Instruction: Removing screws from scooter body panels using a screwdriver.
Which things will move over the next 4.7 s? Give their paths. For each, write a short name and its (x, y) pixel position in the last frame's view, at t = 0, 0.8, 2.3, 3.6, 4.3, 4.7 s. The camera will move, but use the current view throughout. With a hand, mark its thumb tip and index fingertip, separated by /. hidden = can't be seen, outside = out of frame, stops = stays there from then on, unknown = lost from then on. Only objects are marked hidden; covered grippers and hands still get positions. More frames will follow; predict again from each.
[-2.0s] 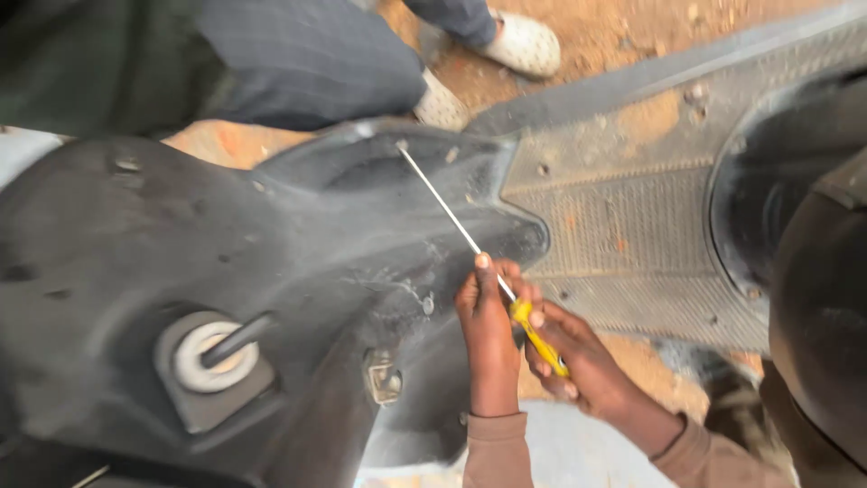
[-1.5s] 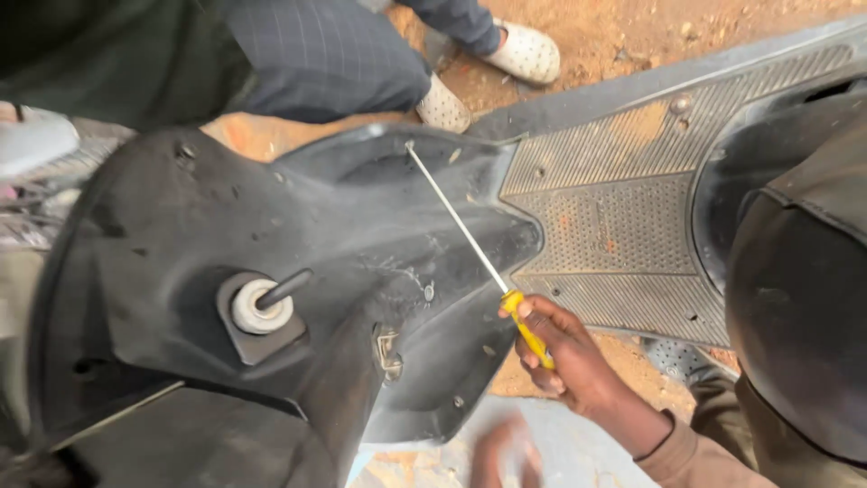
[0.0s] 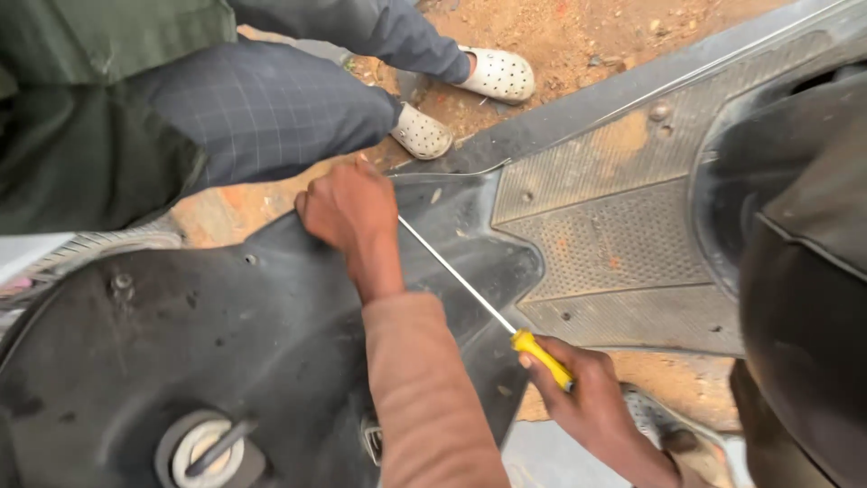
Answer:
yellow-handled screwdriver: (519, 336) (518, 343) (527, 335) (533, 318) (526, 290) (530, 297)
left hand: (362, 152)/(355, 179) (339, 165)/(343, 199) (447, 280)/(408, 263) (525, 297)/(539, 283) (531, 291)/(544, 262) (537, 294)/(556, 277)
right hand: (526, 359)/(529, 338) (534, 353)/(514, 373) (536, 368)/(547, 327) (544, 369)/(560, 324) (580, 336)/(566, 315) (568, 373)/(579, 308)

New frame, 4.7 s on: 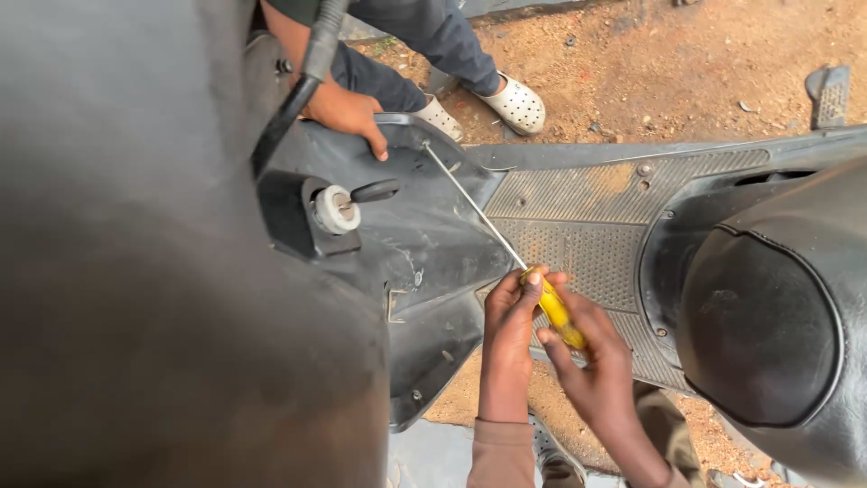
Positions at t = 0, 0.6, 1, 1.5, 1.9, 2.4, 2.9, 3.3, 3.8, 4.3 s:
yellow-handled screwdriver: (530, 274) (529, 263) (527, 265) (525, 254) (516, 246) (521, 243) (530, 243) stops
left hand: (535, 272)/(545, 268) (534, 266)/(536, 251) (526, 260)/(533, 245) (525, 251)/(525, 234) (524, 249)/(532, 236) (513, 237)/(542, 234) (521, 242)/(540, 226) (525, 243)/(541, 231) (541, 245)/(544, 231) (541, 246)/(553, 236)
right hand: (548, 329)/(567, 284) (559, 308)/(556, 281) (547, 302)/(539, 275) (556, 271)/(542, 256) (532, 285)/(545, 261) (544, 273)/(537, 258) (541, 278)/(541, 267) (555, 268)/(543, 276) (550, 271)/(556, 251) (554, 272)/(557, 252)

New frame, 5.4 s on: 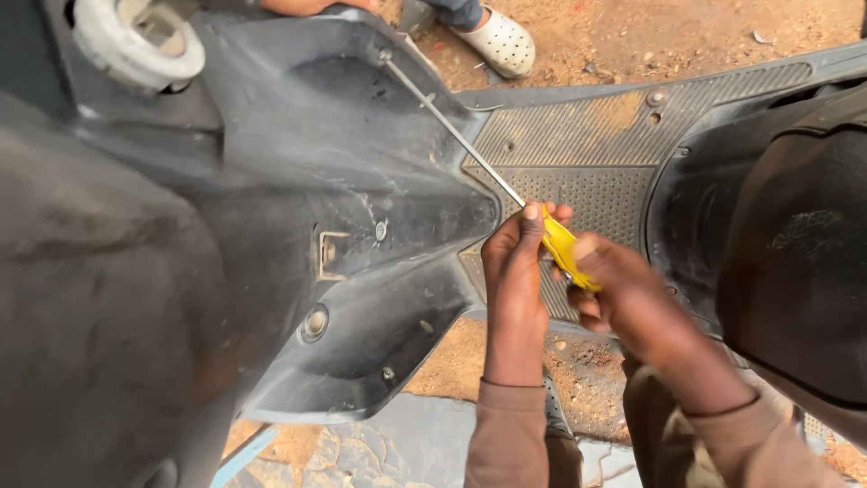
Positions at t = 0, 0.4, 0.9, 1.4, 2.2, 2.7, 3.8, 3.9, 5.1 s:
left hand: (531, 209)/(549, 211) (536, 208)/(562, 207) (527, 208)/(549, 216) (513, 212)/(543, 213) (526, 212)/(545, 207) (537, 210)/(551, 211) (539, 222)/(564, 222) (544, 223)/(563, 224) (570, 227)/(557, 207)
right hand: (566, 258)/(553, 248) (560, 241)/(554, 217) (554, 255)/(545, 238) (587, 238)/(551, 248) (555, 249)/(545, 236) (558, 241)/(548, 247) (593, 256)/(565, 290) (574, 263)/(569, 256) (578, 279)/(571, 239)

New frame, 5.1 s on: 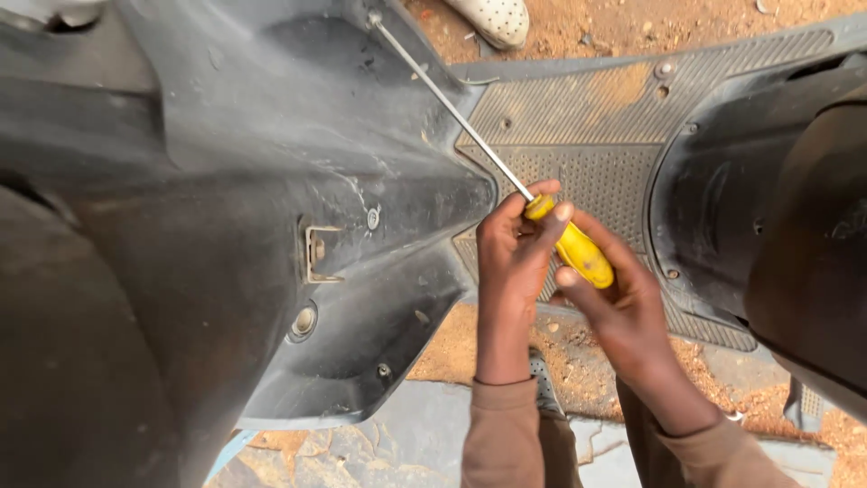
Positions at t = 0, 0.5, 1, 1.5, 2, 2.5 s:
yellow-handled screwdriver: (536, 205) (549, 205) (554, 216) (567, 306) (615, 412) (620, 454)
left hand: (567, 203)/(553, 182) (572, 215)/(566, 213) (559, 218)/(561, 194) (559, 270)/(561, 263) (559, 325)/(574, 314) (597, 359)/(617, 360)
right hand: (577, 259)/(569, 216) (564, 264)/(577, 231) (579, 246)/(553, 252) (591, 337)/(573, 338) outside/(746, 458) unknown

